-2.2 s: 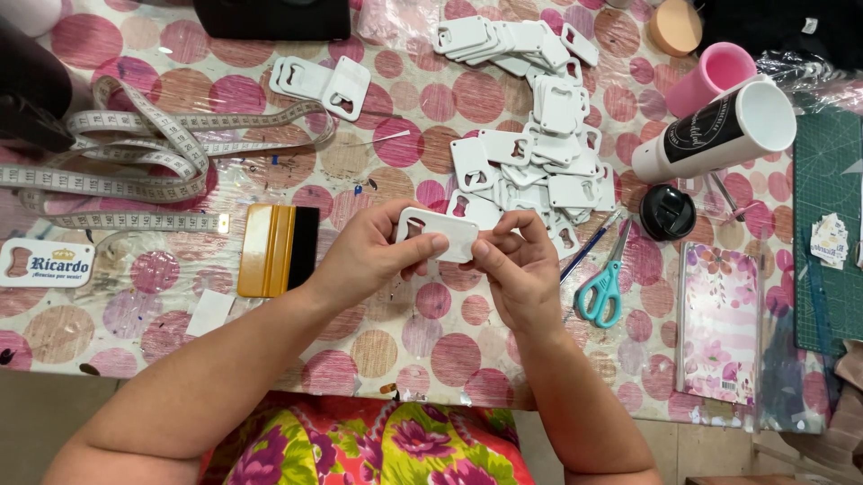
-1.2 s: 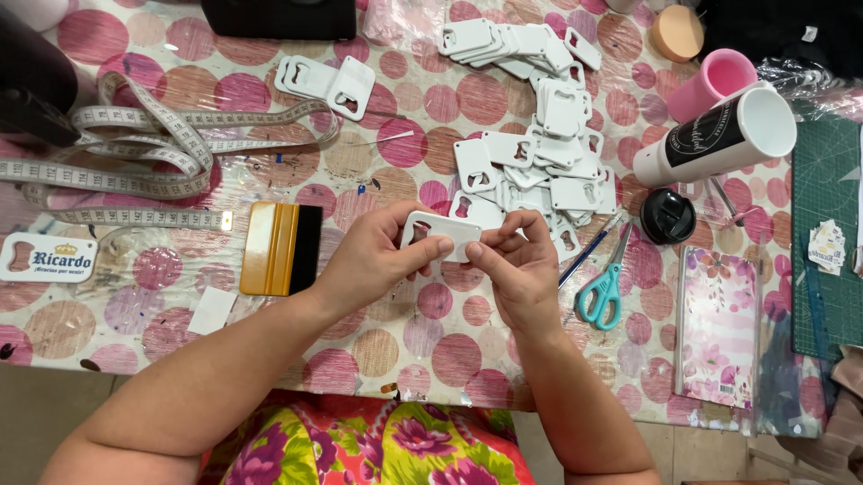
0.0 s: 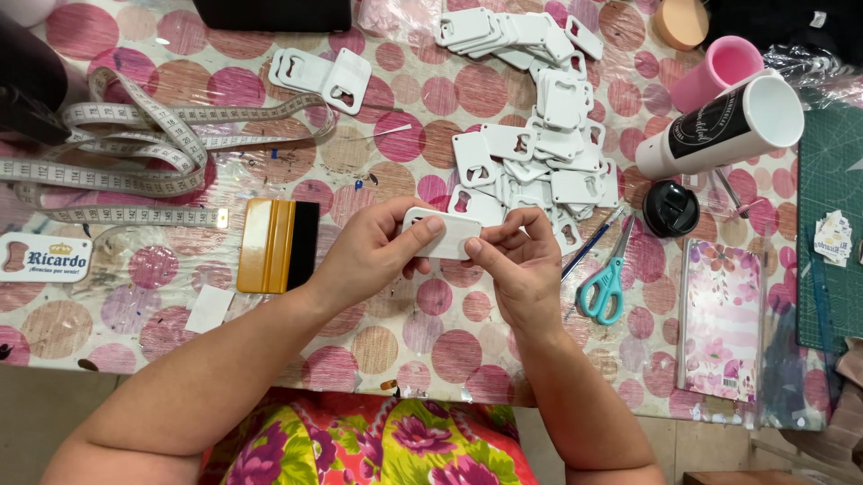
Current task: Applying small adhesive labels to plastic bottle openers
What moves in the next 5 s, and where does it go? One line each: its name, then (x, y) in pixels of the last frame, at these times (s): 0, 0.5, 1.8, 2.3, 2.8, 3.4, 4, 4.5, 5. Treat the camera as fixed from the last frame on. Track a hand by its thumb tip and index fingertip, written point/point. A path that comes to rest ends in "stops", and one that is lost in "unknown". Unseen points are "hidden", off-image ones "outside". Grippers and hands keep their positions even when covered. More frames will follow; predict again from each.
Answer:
white plastic bottle opener: (442, 234) (442, 236) hidden hidden hidden (373, 124) (397, 154) (401, 154) (395, 163)
small printed paper label: (456, 236) (455, 237) hidden hidden hidden (390, 122) (406, 151) (410, 150) (411, 159)
left hand: (437, 223)/(447, 224) (436, 222)/(442, 233) outside outside outside (389, 125)/(369, 145) (411, 165)/(412, 168) (415, 168)/(413, 175) (413, 160)/(390, 178)
right hand: (475, 239)/(506, 231) (476, 241)/(505, 232) outside outside outside (461, 132)/(460, 130) (422, 151)/(423, 160) (428, 150)/(439, 171) (418, 187)/(424, 180)

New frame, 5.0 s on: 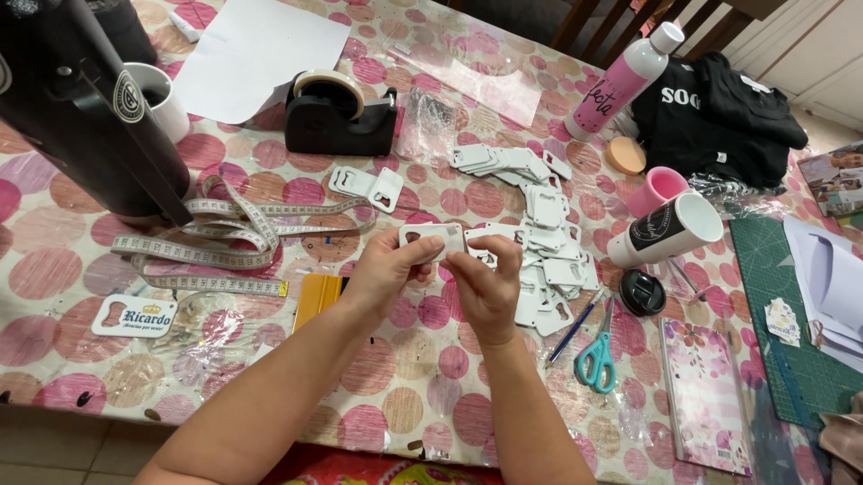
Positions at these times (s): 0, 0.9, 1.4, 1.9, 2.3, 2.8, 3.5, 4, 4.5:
white plastic bottle opener: (431, 241) (437, 261) (445, 239) (384, 189) stops
small printed paper label: (444, 238) (448, 261) (453, 240) (391, 192) stops
small printed paper label: hidden hidden hidden hidden hidden hidden (806, 315) (743, 309) (586, 372)
left hand: (445, 239)/(427, 252) (447, 267)/(433, 274) (456, 269)/(436, 229) (440, 276)/(437, 252) (459, 288)/(453, 263) (445, 273)/(441, 252) (445, 273)/(438, 253) (458, 270)/(449, 258) (462, 280)/(458, 265)
right hand: (446, 260)/(452, 253) (471, 277)/(457, 250) (459, 235)/(457, 235) (416, 190)/(422, 177) (772, 258)/(778, 256) (775, 319)/(785, 320) (824, 321)/(826, 315) (761, 321)/(769, 319) (591, 386)/(595, 384)

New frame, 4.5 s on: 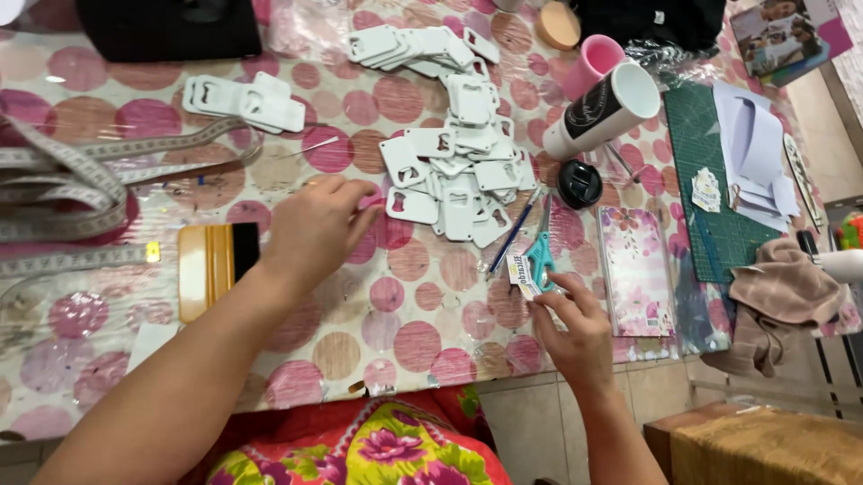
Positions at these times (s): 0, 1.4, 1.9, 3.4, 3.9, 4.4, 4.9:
white plastic bottle opener: (411, 206) (380, 212) stops
small printed paper label: (529, 287) (379, 208) stops
left hand: (382, 212)/(375, 195) (349, 196)/(368, 187) (364, 225)/(367, 188) (360, 215)/(359, 188) (362, 217)/(361, 189) (362, 218)/(362, 191) (364, 218)/(367, 195)
right hand: (534, 300)/(537, 298) (398, 211)/(409, 194) (394, 208)/(410, 192) (404, 217)/(418, 202) (404, 216)/(417, 204) (406, 214)/(419, 203) (405, 210)/(427, 211)

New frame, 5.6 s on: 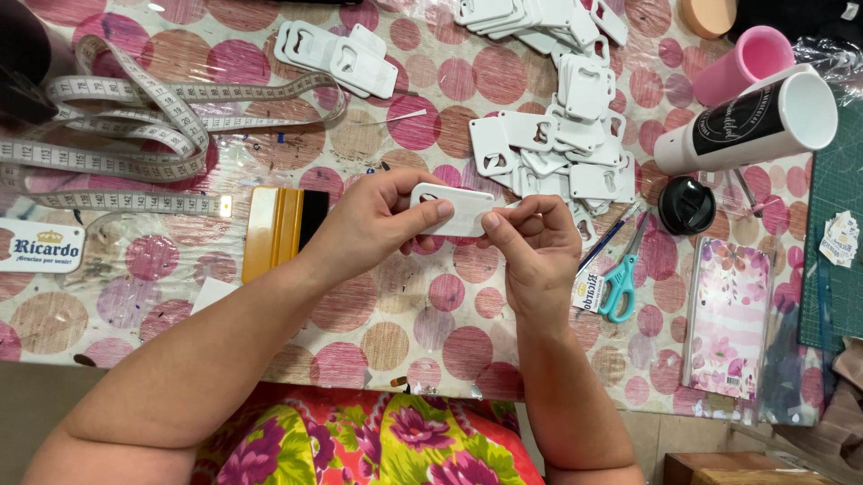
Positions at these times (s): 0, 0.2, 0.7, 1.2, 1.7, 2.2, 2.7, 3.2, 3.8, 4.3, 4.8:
white plastic bottle opener: (452, 210) (451, 210) (450, 211) (449, 212) (448, 213) (449, 215) outside outside outside outside (384, 105)
small printed paper label: (465, 213) (465, 213) (463, 213) (460, 215) (462, 214) (463, 218) hidden hidden hidden outside (398, 96)
left hand: (446, 210)/(452, 200) (446, 210)/(453, 199) (444, 209)/(453, 200) (428, 180)/(447, 203) (453, 218)/(453, 207) (451, 220)/(451, 215) outside/(300, 16) outside outside (381, 15)/(370, 0) (391, 119)/(394, 110)
right hand: (491, 216)/(516, 217) (492, 216)/(515, 217) (491, 217)/(515, 218) (490, 215)/(516, 220) (487, 219)/(515, 224) (489, 218)/(520, 222) outside outside outside outside (416, 106)/(412, 115)

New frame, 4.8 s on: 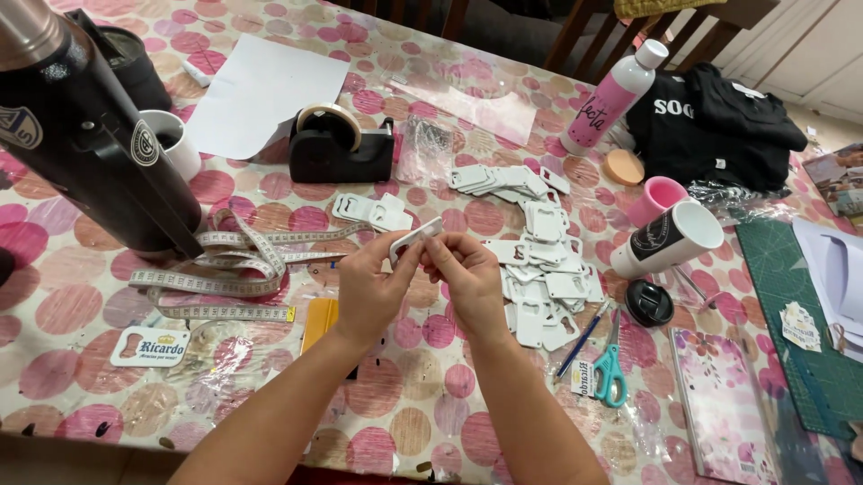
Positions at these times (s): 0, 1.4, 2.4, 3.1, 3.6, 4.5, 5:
white plastic bottle opener: (415, 238) (416, 256) (435, 284) (438, 255) (404, 215) stops
small printed paper label: (423, 233) (426, 253) (445, 287) (445, 255) (412, 218) stops
left hand: (420, 245)/(421, 240) (419, 250)/(412, 255) (444, 284)/(439, 278) (444, 289)/(414, 226) (441, 303)/(430, 269) (441, 299)/(436, 275) (443, 292)/(434, 270)
right hand: (432, 240)/(429, 246) (422, 276)/(422, 269) (447, 287)/(438, 262) (448, 249)/(448, 254) (448, 212)/(447, 204) (809, 345)/(809, 341) (781, 293)/(792, 291)

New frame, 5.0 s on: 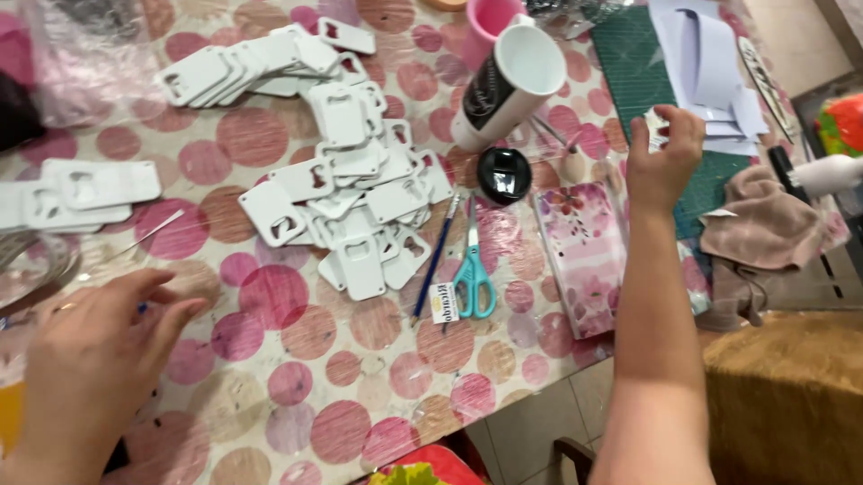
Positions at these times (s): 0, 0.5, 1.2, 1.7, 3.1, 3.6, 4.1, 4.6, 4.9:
white plastic bottle opener: (361, 267) (350, 271) (277, 342) (259, 335) (241, 323) stops
small printed paper label: (444, 302) (443, 310) (442, 324) hidden (274, 306) stops
left hand: (198, 305)/(166, 281) (228, 347)/(217, 323) (236, 375)/(243, 360) (229, 372)/(231, 331) (199, 370)/(193, 319) stops
right hand: (636, 123)/(646, 118) (348, 295)/(362, 256) (421, 326)/(418, 309) (432, 340)/(421, 329) (268, 333)/(289, 295) (275, 331)/(299, 305) (275, 331)/(300, 310) stops

